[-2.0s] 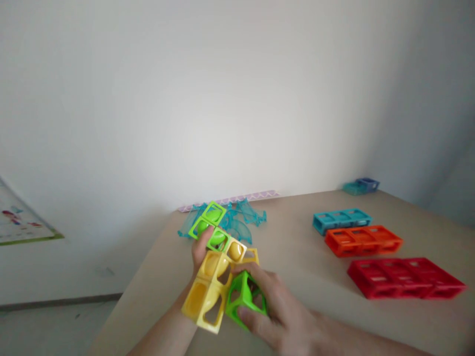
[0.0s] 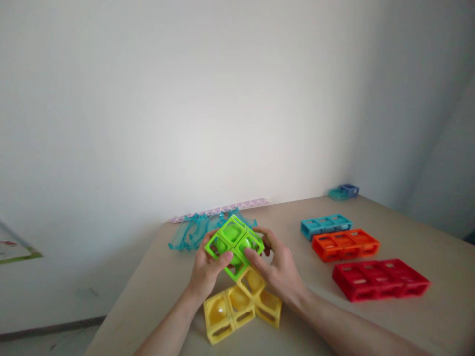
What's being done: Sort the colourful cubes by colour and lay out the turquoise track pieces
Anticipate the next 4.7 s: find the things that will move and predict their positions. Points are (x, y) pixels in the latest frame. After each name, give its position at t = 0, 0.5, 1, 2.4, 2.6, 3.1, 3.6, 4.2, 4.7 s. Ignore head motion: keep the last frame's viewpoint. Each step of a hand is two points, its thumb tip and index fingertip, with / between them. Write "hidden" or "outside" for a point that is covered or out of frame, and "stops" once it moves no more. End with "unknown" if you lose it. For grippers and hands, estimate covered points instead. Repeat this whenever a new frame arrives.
green three-cube block: (229, 245) (212, 235) (213, 240) (230, 250) (228, 250) (231, 250) (230, 249) (228, 252) (235, 243)
single green cube: (250, 246) (227, 228) (227, 232) (246, 238) (246, 238) (247, 237) (246, 238) (243, 238) (250, 230)
yellow two-cube block: (229, 311) (210, 325) stops
single yellow cube: (252, 282) (240, 253) (242, 264) hidden hidden hidden hidden hidden (249, 271)
left hand: (229, 252)/(219, 229) (216, 237)/(213, 231) (212, 236)/(215, 235) (226, 250)/(231, 243) (226, 252)/(230, 243) (227, 252)/(228, 241) (227, 252)/(228, 243) (232, 255)/(225, 236) (225, 253)/(224, 232)
right hand: (248, 249)/(252, 232) (245, 248)/(249, 231) (235, 269)/(233, 249) (244, 253)/(242, 247) (244, 254)/(239, 241) (244, 253)/(238, 239) (244, 255)/(241, 239) (243, 254)/(242, 244) (253, 241)/(249, 229)

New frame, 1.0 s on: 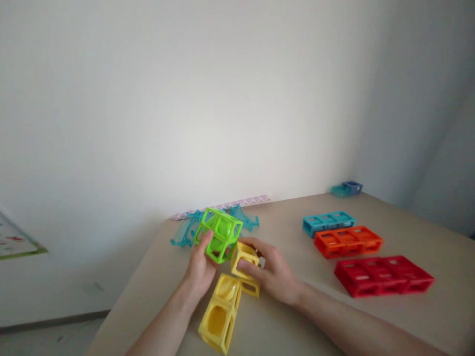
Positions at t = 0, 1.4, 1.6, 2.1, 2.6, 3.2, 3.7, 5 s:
green three-cube block: (216, 236) (232, 246) (231, 246) (233, 246) (233, 245) (231, 248) (237, 239) (322, 202)
single green cube: (230, 228) (249, 235) (249, 234) (250, 234) (249, 234) (246, 234) (253, 227) (332, 195)
single yellow cube: (245, 260) hidden hidden hidden hidden hidden (252, 267) (253, 259)
left hand: (215, 232)/(218, 232) (229, 246)/(234, 239) (229, 248)/(232, 239) (230, 248)/(231, 237) (230, 248)/(231, 239) (235, 251)/(228, 233) (228, 249)/(226, 228) (241, 257)/(244, 254)
right hand: (238, 264)/(236, 245) (247, 249)/(244, 244) (247, 250)/(242, 237) (247, 249)/(241, 235) (247, 251)/(244, 235) (246, 250)/(244, 241) (256, 237)/(252, 226) (245, 250)/(246, 250)

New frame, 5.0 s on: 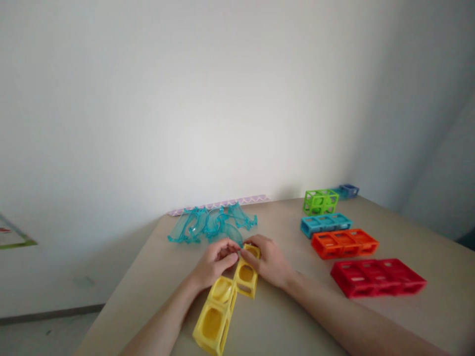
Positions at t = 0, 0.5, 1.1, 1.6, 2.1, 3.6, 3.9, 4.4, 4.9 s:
yellow two-cube block: (216, 314) (225, 309) (218, 249) (236, 247) (264, 235) (247, 245) (249, 250) (254, 242) (254, 244)
single yellow cube: (251, 257) (253, 251) (250, 255) (248, 269) (241, 269) (223, 242) (226, 244) (226, 240) (223, 247)
single yellow cube: (246, 279) (249, 269) (242, 276) (235, 291) (236, 298) (232, 265) (231, 268) (225, 263) (225, 275)
left hand: (240, 254)/(242, 252) (235, 282)/(228, 278) (210, 226)/(222, 228) (215, 232)/(222, 233) (246, 261)/(242, 261) (224, 240)/(233, 233) (220, 234)/(235, 235) (223, 234)/(221, 226) (222, 234)/(229, 239)
right hand: (244, 248)/(244, 248) (253, 237)/(251, 243) (248, 241)/(247, 250) (237, 275)/(237, 236) (276, 222)/(269, 238) (248, 257)/(250, 228) (245, 251)/(244, 227) (250, 255)/(243, 233) (255, 254)/(248, 226)

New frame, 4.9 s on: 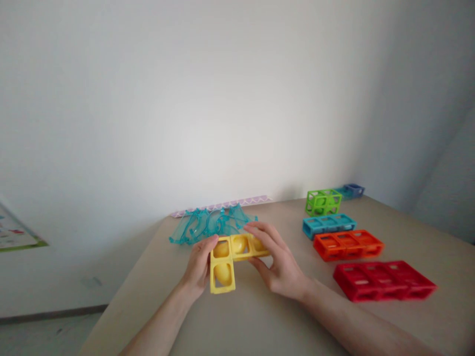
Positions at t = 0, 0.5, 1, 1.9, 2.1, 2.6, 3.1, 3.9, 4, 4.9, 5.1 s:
yellow two-cube block: (250, 246) (251, 251) (251, 256) (244, 251) (237, 245) (228, 237) (225, 232) (229, 234) (230, 233) (233, 235) (235, 241)
single yellow cube: (221, 249) (220, 253) (221, 259) (235, 276) (232, 274) (227, 270) (235, 252) (232, 262) (233, 261) (237, 264) (244, 270)
single yellow cube: (223, 277) (220, 280) (225, 286) (237, 295) (237, 292) (242, 264) (244, 258) (250, 248) (251, 247) (254, 250) (260, 250)
left hand: (220, 236)/(228, 241) (222, 243)/(225, 241) (234, 256)/(234, 244) (232, 251)/(246, 251) (239, 250)/(239, 243) (227, 240)/(220, 234) (227, 238)/(220, 234) (225, 238)/(227, 232) (226, 240)/(228, 231) (236, 250)/(234, 232) (221, 244)/(230, 239)
right hand: (254, 256)/(246, 228) (253, 237)/(250, 250) (252, 244)/(250, 241) (247, 249)/(250, 233) (244, 257)/(251, 228) (242, 273)/(237, 248) (242, 272)/(242, 245) (254, 241)/(248, 232) (256, 238)/(249, 232) (258, 239)/(255, 231) (260, 237)/(258, 229)

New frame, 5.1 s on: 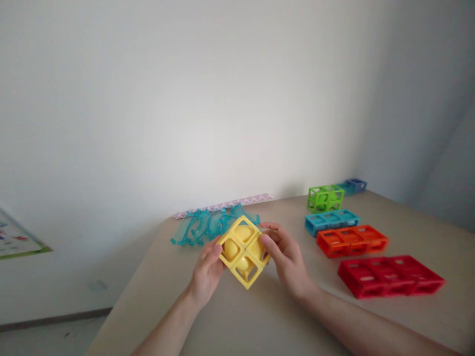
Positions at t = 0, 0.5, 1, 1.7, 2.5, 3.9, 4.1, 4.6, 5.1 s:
yellow two-cube block: (237, 240) (224, 231) (225, 234) (217, 230) (227, 237) (259, 245) (263, 239) (281, 210) (282, 200)
single yellow cube: (246, 270) (217, 257) (221, 261) (218, 259) (228, 266) (255, 271) (258, 257) (272, 226) (275, 219)
single yellow cube: (261, 249) (239, 251) (241, 256) (246, 248) (248, 255) hidden hidden hidden hidden
left hand: (222, 245)/(231, 239) (229, 242)/(226, 230) (231, 244)/(226, 231) (220, 238)/(225, 229) (236, 250)/(233, 237) (259, 285)/(260, 261) (257, 287)/(258, 255) (256, 284)/(257, 256) (255, 284)/(260, 262)
right hand: (262, 236)/(260, 228) (245, 252)/(243, 252) (246, 254)/(244, 236) (253, 241)/(242, 245) (245, 253)/(245, 252) (271, 260)/(256, 235) (265, 254)/(263, 228) (276, 228)/(270, 210) (274, 220)/(270, 200)

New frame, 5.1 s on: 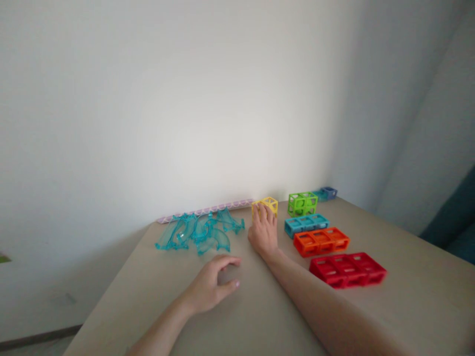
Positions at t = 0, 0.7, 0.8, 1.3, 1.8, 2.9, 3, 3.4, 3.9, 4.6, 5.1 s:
straight turquoise track piece: (226, 219) (226, 219) (226, 219) (228, 217) (209, 252) (212, 264) (214, 264) (209, 265) (212, 273) (212, 277) (206, 255)
straight turquoise track piece: hidden hidden hidden (232, 220) (216, 248) (223, 252) (224, 253) (227, 259) (224, 266) (223, 271) (214, 246)
left hand: (237, 283)/(243, 263) (228, 257)/(232, 258) (225, 254)/(227, 254) (223, 251)/(224, 250) (212, 240)/(215, 242) (213, 245)/(216, 241) (214, 245)/(217, 244) (215, 245)/(210, 249) (207, 238)/(210, 234) (208, 238)/(212, 240) (186, 231)/(188, 238)
right hand: (258, 223)/(255, 205) (238, 226)/(233, 212) (230, 230)/(230, 213) (238, 221)/(237, 219) (209, 270)/(218, 270) (219, 252)/(224, 252) (220, 251)/(225, 252) (222, 251)/(224, 255) (217, 255)/(219, 259) (215, 257)/(220, 268) (220, 253)/(223, 243)

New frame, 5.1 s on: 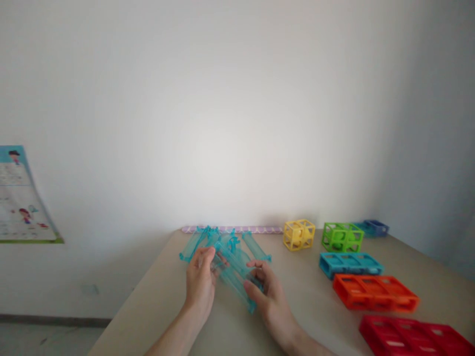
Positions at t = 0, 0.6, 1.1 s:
straight turquoise track piece: (232, 280) (269, 281) (291, 273)
straight turquoise track piece: (240, 270) (274, 275) (291, 266)
left hand: (213, 248)/(213, 255) (256, 293)/(255, 268) (239, 273)/(236, 263)
right hand: (246, 280)/(248, 268) (264, 293)/(245, 265) (279, 273)/(269, 266)

